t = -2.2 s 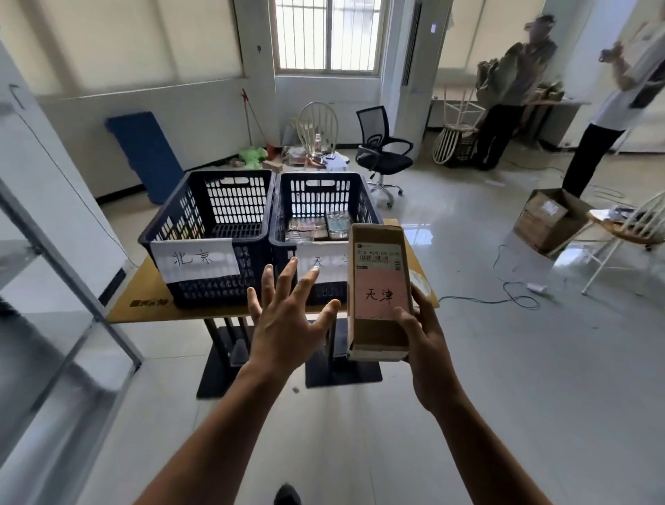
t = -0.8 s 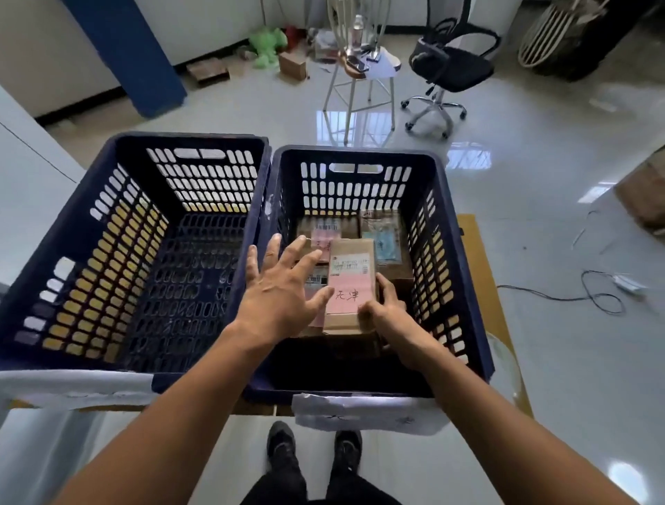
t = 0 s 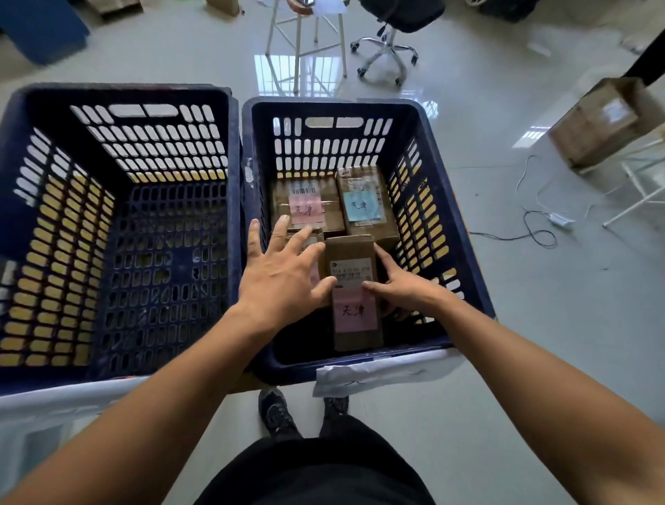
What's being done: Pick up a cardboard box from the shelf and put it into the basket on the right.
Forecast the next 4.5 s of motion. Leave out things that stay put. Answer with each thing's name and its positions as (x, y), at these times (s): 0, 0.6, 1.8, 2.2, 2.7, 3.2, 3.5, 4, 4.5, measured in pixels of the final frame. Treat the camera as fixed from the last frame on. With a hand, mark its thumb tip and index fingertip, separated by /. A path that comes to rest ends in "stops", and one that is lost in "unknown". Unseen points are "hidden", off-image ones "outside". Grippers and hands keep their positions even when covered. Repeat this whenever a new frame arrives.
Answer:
narrow cardboard box with pink note: (353, 293) (354, 296) (358, 299) (361, 310) (361, 310) hidden hidden hidden hidden
left hand: (337, 273)/(323, 235) (338, 274)/(322, 241) (334, 267)/(317, 239) (302, 287)/(265, 246) outside unknown
right hand: (359, 282)/(372, 241) (353, 237)/(353, 239) (346, 294)/(344, 243) (316, 262)/(309, 213) outside unknown

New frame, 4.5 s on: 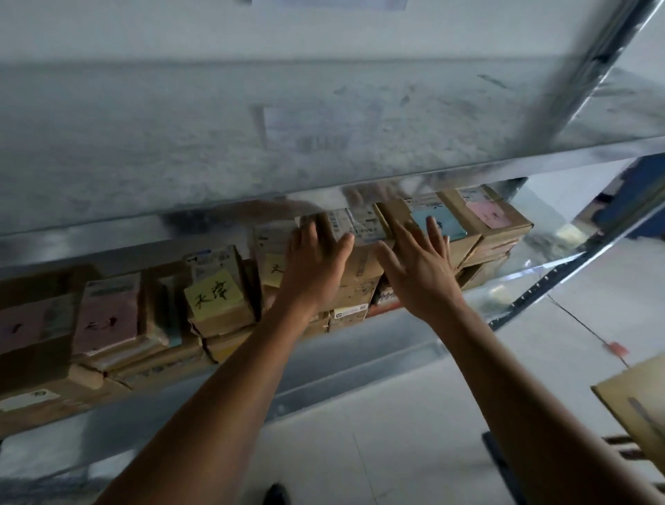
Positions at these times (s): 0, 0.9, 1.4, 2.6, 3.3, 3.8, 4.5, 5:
narrow cardboard box with blue note marked 7786: (357, 237) (414, 358) outside outside hidden hidden hidden outside
left hand: (354, 227)/(331, 219) (392, 427)/(376, 340) outside outside unknown
right hand: (381, 241)/(391, 213) (419, 406)/(457, 343) outside unknown

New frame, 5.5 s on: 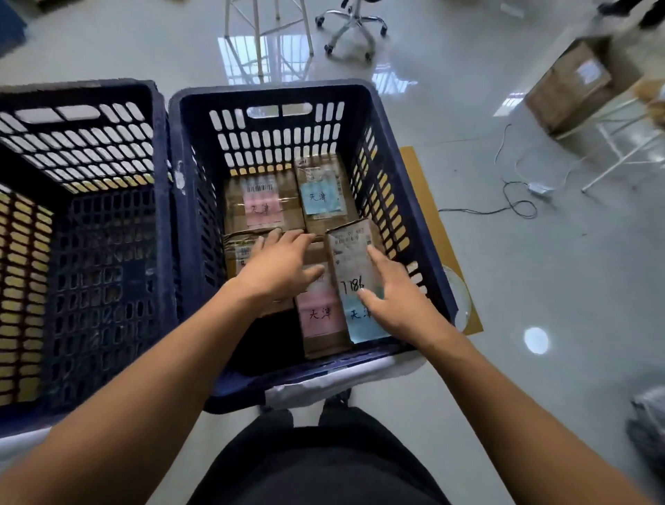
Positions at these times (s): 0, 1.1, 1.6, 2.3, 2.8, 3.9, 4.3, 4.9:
narrow cardboard box with blue note marked 7786: (359, 281) (364, 294) (376, 285) stops
left hand: (323, 264)/(313, 230) (314, 259)/(301, 216) (239, 347)/(187, 303) unknown
right hand: (361, 288)/(369, 244) (341, 266)/(348, 225) (282, 317)/(263, 251) unknown

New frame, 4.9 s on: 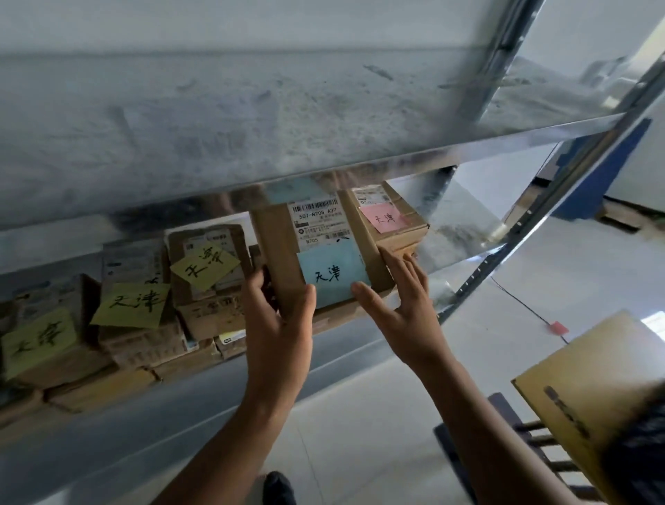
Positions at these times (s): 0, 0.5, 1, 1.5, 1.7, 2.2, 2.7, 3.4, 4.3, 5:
wide cardboard box with blue note: (322, 253) (432, 372) outside hidden hidden hidden hidden outside outside outside
left hand: (311, 289)/(280, 266) (414, 445)/(376, 370) outside unknown
right hand: (356, 283)/(373, 245) (487, 449)/(497, 385) outside unknown

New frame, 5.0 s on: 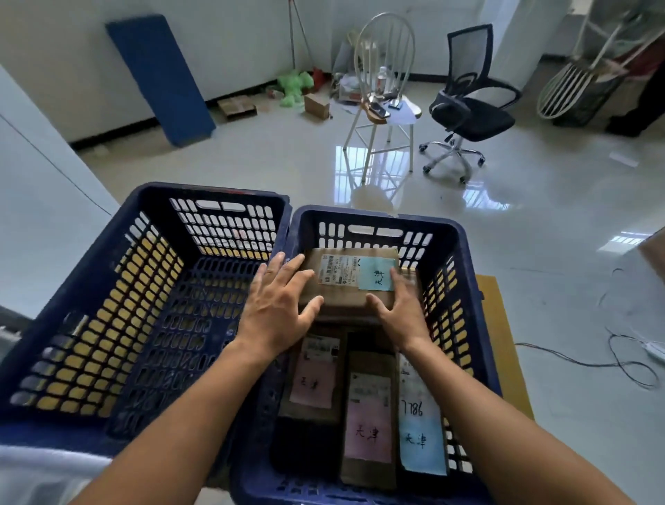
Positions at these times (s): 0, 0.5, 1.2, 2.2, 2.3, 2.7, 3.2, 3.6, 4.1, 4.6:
left hand: (320, 299)/(310, 268) (284, 376)/(251, 329) unknown
right hand: (367, 296)/(393, 265) (325, 354)/(325, 301) unknown

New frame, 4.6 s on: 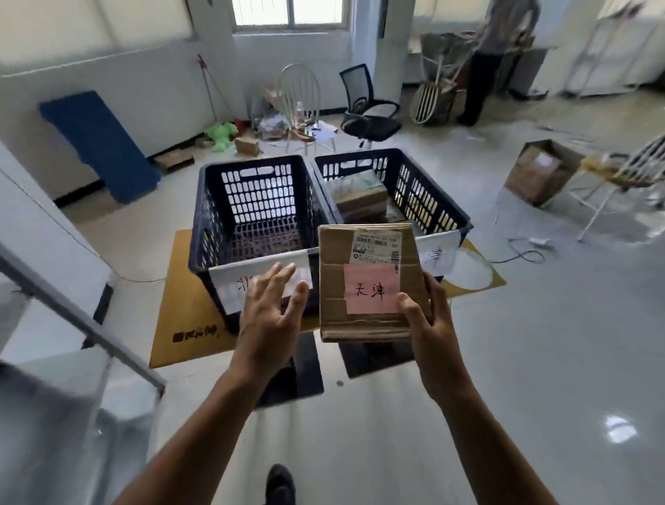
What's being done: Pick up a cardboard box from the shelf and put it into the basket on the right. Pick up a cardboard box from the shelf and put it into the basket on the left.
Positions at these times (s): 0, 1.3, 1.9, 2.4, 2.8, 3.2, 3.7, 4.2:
square cardboard box with pink note: (373, 282) (366, 206) (357, 214) (357, 209) (360, 211) (360, 211) hidden hidden
left hand: (300, 282)/(293, 261) (357, 210)/(338, 194) (354, 211)/(334, 196) (355, 211)/(330, 198) (358, 232)/(329, 216) (296, 392)/(241, 386) unknown
right hand: (401, 296)/(412, 267) (381, 202)/(385, 193) (370, 215)/(379, 202) (365, 220)/(371, 196) (369, 223)/(360, 202) (324, 347)/(280, 310) unknown

